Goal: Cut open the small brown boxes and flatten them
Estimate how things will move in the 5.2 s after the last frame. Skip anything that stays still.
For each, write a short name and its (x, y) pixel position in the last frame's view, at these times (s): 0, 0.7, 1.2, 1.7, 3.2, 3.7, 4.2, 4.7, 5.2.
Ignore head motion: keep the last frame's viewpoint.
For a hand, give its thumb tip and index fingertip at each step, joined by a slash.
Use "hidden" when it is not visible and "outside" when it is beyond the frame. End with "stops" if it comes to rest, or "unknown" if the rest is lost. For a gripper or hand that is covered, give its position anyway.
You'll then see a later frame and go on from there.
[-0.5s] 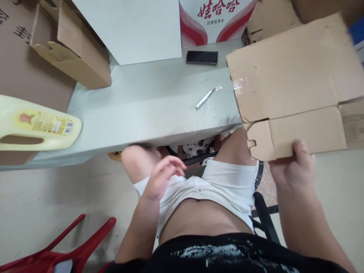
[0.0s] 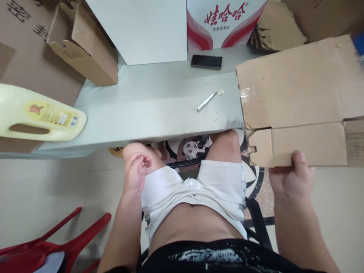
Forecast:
flattened brown cardboard box: (299, 106) (281, 61) outside (260, 9) hidden hidden hidden hidden hidden
left hand: (143, 157)/(142, 158) (154, 144)/(150, 145) (152, 139)/(149, 142) (155, 137)/(153, 140) (159, 151)/(157, 152) (169, 149)/(168, 151) (170, 148)/(171, 151) stops
right hand: (293, 150)/(297, 146) (280, 101)/(277, 112) (268, 59)/(280, 53) (224, 108)/(225, 110) (175, 182)/(175, 178) (193, 184)/(194, 177) (195, 196)/(196, 188) (187, 185)/(191, 183) (185, 172)/(188, 169)

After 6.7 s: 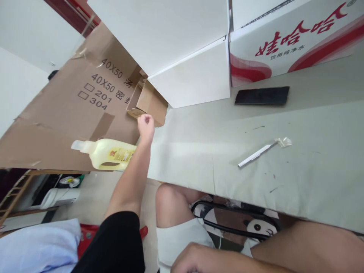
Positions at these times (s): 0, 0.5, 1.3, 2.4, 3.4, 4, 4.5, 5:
small brown cardboard box: (149, 102) (155, 110) (218, 131) (217, 129) (211, 131) (215, 131) stops
left hand: (152, 120)/(151, 118) (144, 115)/(146, 111) (179, 148)/(172, 139) (166, 149)/(168, 142) (174, 150)/(164, 140) (181, 143)/(172, 133) (181, 144)/(173, 128) (179, 139)/(182, 132)

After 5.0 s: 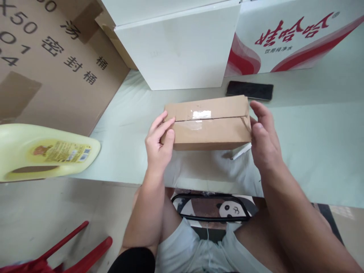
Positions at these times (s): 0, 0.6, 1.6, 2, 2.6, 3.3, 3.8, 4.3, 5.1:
small brown cardboard box: (208, 124) (213, 103) (197, 115) (193, 117) (192, 117) (209, 122) (215, 127) stops
white utility knife: (241, 152) (241, 152) (241, 152) (241, 152) (250, 142) (270, 112) (259, 134) (243, 134) (247, 141)
left hand: (172, 129)/(174, 119) (181, 131)/(187, 127) (175, 127)/(179, 126) (173, 128)/(173, 119) (180, 139)/(183, 121) (195, 154)/(198, 127) (224, 174)/(215, 135) (225, 174)/(216, 136) (209, 165)/(206, 141)
right hand: (253, 123)/(249, 103) (277, 126)/(254, 97) (216, 150)/(209, 133) (215, 152)/(204, 136) (230, 149)/(235, 150) (260, 120)/(267, 123) (261, 141)/(246, 122) (236, 137)/(232, 126) (272, 140)/(248, 133)

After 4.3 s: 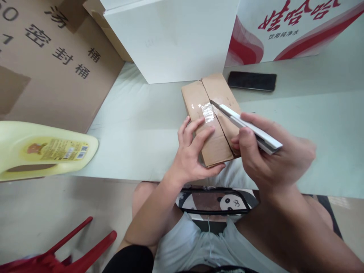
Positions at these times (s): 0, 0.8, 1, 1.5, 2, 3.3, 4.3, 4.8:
white utility knife: (246, 126) (251, 132) (247, 137) (243, 141) (246, 138) (252, 129) (243, 140) (241, 139)
left hand: (226, 169)/(216, 129) (210, 159)/(207, 135) (187, 147)/(195, 133) (192, 138)/(193, 139) (194, 140)/(195, 141) (213, 181)/(210, 179) (190, 138)/(185, 140) (188, 137)/(181, 141)
right hand: (238, 129)/(234, 117) (280, 130)/(253, 123) (266, 136)/(246, 128) (257, 143)/(238, 134) (270, 134)/(245, 130) (277, 129)/(252, 122) (260, 137)/(237, 134) (257, 139)/(235, 133)

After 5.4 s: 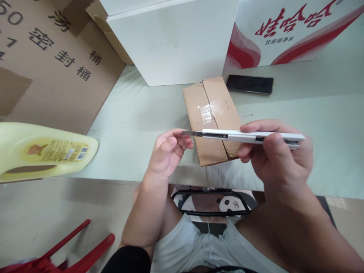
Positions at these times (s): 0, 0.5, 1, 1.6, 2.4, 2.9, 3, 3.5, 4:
white utility knife: (243, 136) (248, 125) (247, 125) (235, 124) (237, 132) (257, 152) (257, 153) (296, 135) (268, 89)
left hand: (178, 137)/(185, 136) (188, 137)/(180, 141) (188, 134)/(181, 137) (191, 150)/(204, 149) (224, 164)/(223, 146) (223, 163)/(222, 146) (223, 163)/(222, 146) (223, 163)/(221, 147) (214, 163)/(206, 137)
right hand: (266, 131)/(243, 130) (252, 135)/(241, 128) (243, 133)/(234, 126) (229, 131)/(222, 124) (235, 139)/(226, 131) (248, 150)/(235, 148) (247, 149)/(234, 147) (261, 154)/(271, 131) (247, 122)/(247, 102)

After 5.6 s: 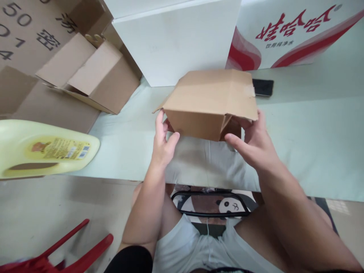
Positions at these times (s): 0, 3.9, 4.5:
small brown cardboard box: (209, 104) (183, 119) (185, 87)
left hand: (179, 133)/(164, 109) (114, 117)/(133, 117) (140, 115)/(143, 116)

